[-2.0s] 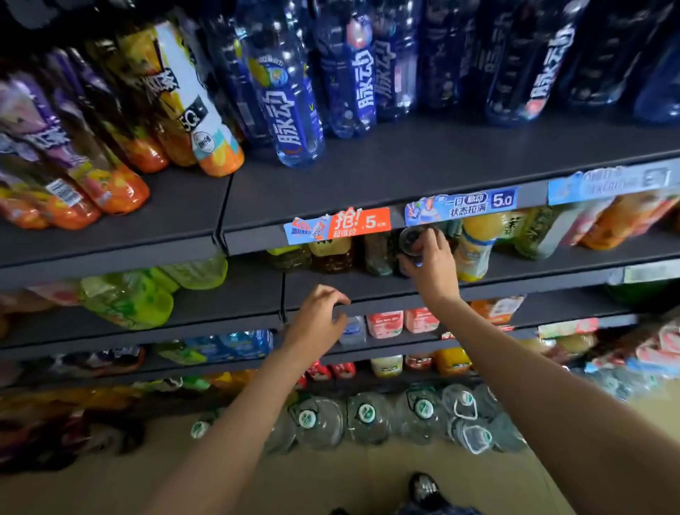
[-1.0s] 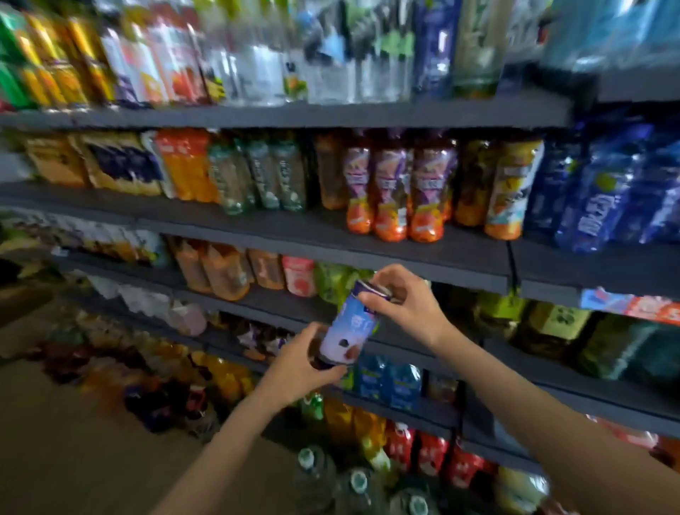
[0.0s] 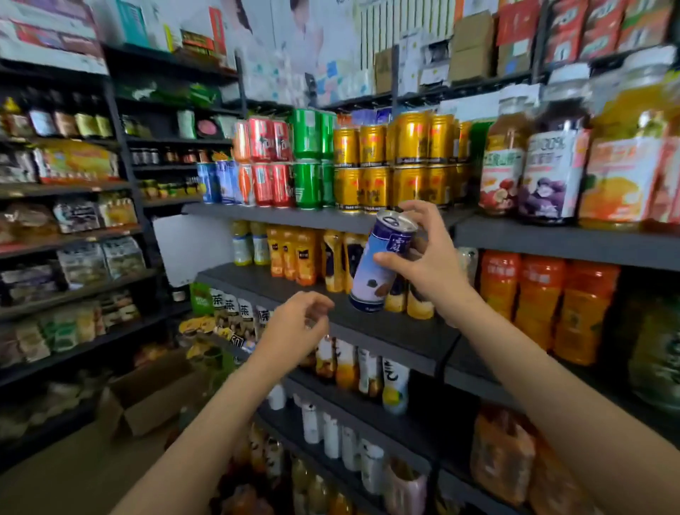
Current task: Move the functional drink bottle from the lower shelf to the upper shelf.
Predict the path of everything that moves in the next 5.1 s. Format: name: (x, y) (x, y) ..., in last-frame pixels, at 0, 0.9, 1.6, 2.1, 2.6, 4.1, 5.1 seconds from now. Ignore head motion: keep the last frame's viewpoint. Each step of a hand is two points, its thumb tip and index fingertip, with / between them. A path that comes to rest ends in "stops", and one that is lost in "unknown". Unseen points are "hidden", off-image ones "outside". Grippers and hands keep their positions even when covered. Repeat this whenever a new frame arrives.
blue and white almond drink can: (381, 261) (195, 184) (234, 185) (223, 183) stops
left hand: (324, 314)/(334, 304) (171, 215)/(176, 200) (206, 200)/(210, 189) (199, 209)/(202, 200) (320, 247)/(323, 234) unknown
right hand: (373, 253)/(397, 207) (178, 177)/(189, 163) (210, 191)/(214, 159) (215, 193)/(214, 172) (374, 261)/(378, 236) unknown

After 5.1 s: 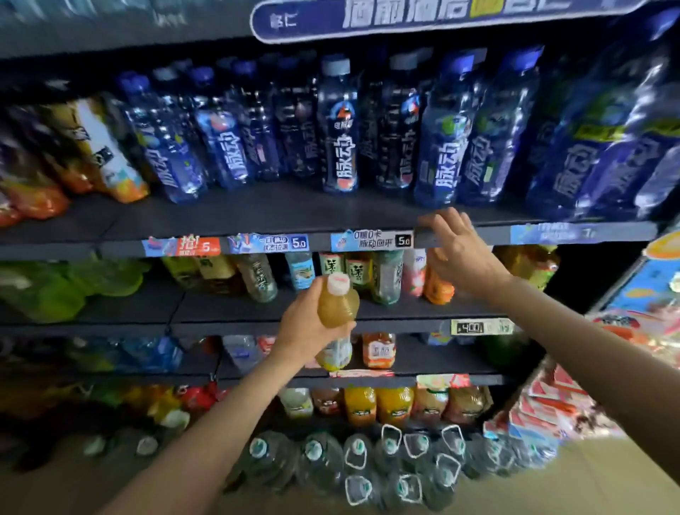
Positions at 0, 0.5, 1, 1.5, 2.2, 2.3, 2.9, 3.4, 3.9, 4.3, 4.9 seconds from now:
yellow juice bottle with white cap: (337, 321) (452, 92) (405, 3) (273, 26) outside outside outside outside outside outside outside
left hand: (357, 323)/(333, 279) (481, 48)/outside outside outside outside outside outside outside outside outside outside
right hand: (435, 250)/(426, 224) outside outside outside outside outside outside outside outside outside outside

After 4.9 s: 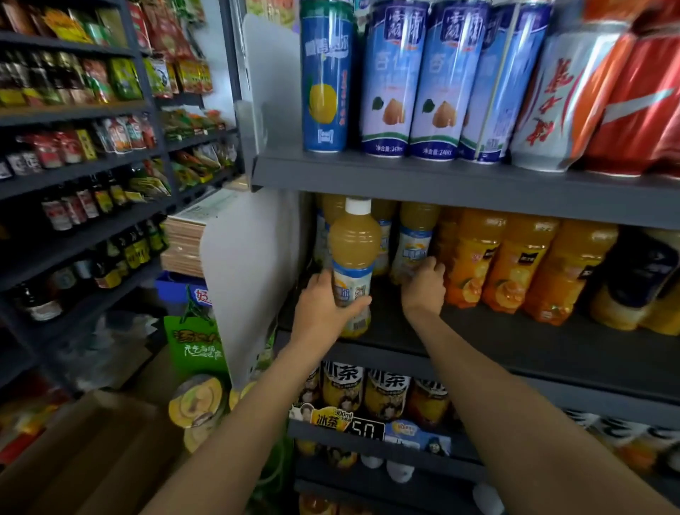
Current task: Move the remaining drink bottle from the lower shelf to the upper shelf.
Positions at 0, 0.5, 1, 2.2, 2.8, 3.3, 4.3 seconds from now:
yellow juice bottle with white cap: (354, 267) (393, 263) (417, 249) (363, 238) (417, 255) hidden hidden
left hand: (368, 299)/(340, 277) (394, 311)/(374, 283) (350, 286)/(351, 253) (329, 286)/(301, 256) (634, 364)/(635, 348) outside outside
right hand: (409, 279)/(425, 263) (381, 276)/(391, 255) (403, 262)/(427, 245) (347, 284)/(374, 263) outside unknown

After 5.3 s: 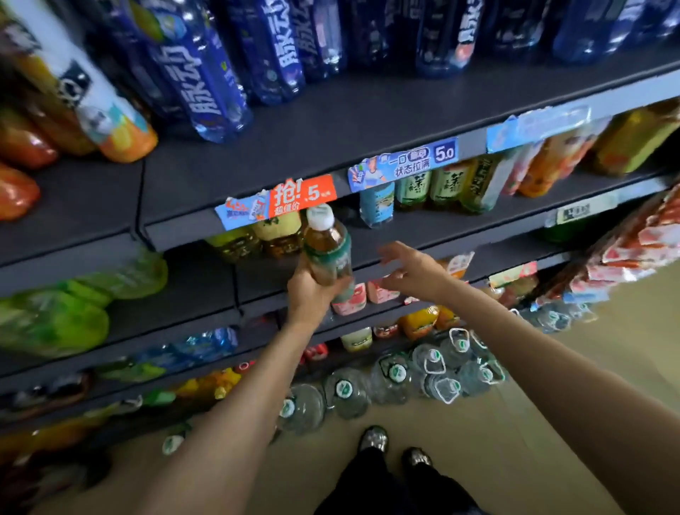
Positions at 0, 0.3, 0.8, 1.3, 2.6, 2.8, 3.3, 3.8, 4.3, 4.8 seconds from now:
green-label jasmine tea bottle: (328, 253) (251, 296) outside outside outside outside outside hidden hidden hidden
clear bottle with light blue label and cap: (376, 204) (376, 204) (376, 204) (376, 204) (376, 204) (376, 204) (376, 204) (376, 204) (375, 198) (330, 279)
left hand: (349, 279)/(321, 259) (284, 329)/(243, 286) outside outside outside outside (54, 351)/(61, 321) (310, 294)/(305, 260) (282, 317)/(269, 287) (275, 325)/(266, 293)
right hand: (377, 281)/(377, 251) (276, 324)/(250, 264) outside outside outside outside (142, 327)/(124, 300) (370, 266)/(390, 236) (360, 196)/(395, 185) (329, 311)/(352, 281)

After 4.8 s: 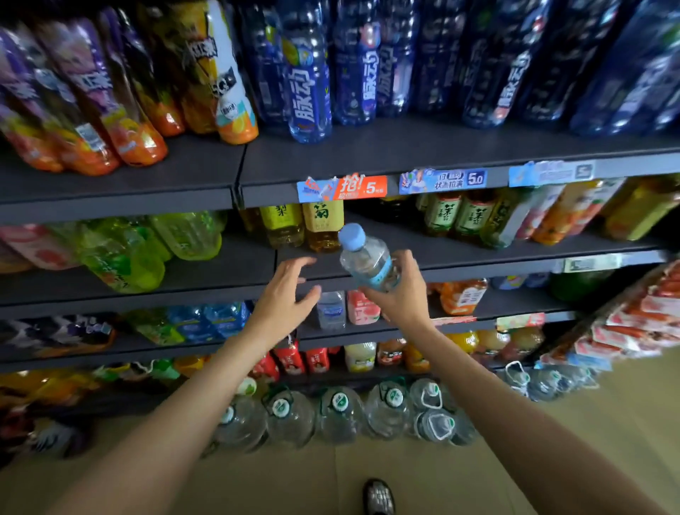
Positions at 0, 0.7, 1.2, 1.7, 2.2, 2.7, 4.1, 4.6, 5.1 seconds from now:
clear bottle with light blue label and cap: (369, 258) outside outside outside outside outside hidden hidden hidden
green-label jasmine tea bottle: hidden outside outside outside outside outside (108, 59) outside outside
left hand: (319, 284)/(316, 259) outside outside outside outside outside outside outside outside
right hand: (361, 286)/(384, 264) outside outside outside outside outside (128, 163)/(118, 72) outside outside

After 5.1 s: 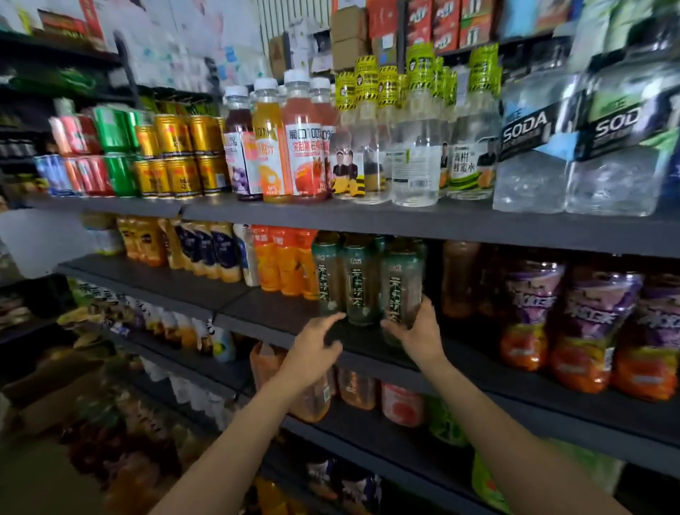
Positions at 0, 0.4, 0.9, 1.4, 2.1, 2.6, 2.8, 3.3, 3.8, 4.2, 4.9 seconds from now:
green-label jasmine tea bottle: (401, 289) (394, 284) (394, 287) (394, 287) (394, 287) (394, 287) (394, 287) (394, 287) (387, 284) (410, 287) (400, 278)
green-label jasmine tea bottle: outside outside outside outside outside outside outside (445, 308) (398, 299) (440, 297) (425, 290)
left hand: (340, 336)/(347, 307) (346, 339)/(353, 316) (344, 338)/(353, 319) (443, 261)/(468, 239) (633, 161)/(657, 107) (617, 171)/(645, 115) (515, 272)/(530, 240) (350, 306)/(334, 273) (373, 321)/(372, 283) (390, 323)/(393, 282) (392, 299)/(382, 275)
right hand: (381, 323)/(417, 295) (383, 327)/(412, 313) (389, 341)/(411, 325) (603, 214)/(647, 183) outside outside outside (416, 346)/(441, 329) (373, 327)/(411, 322) (414, 322)/(453, 321) (402, 313)/(439, 310)

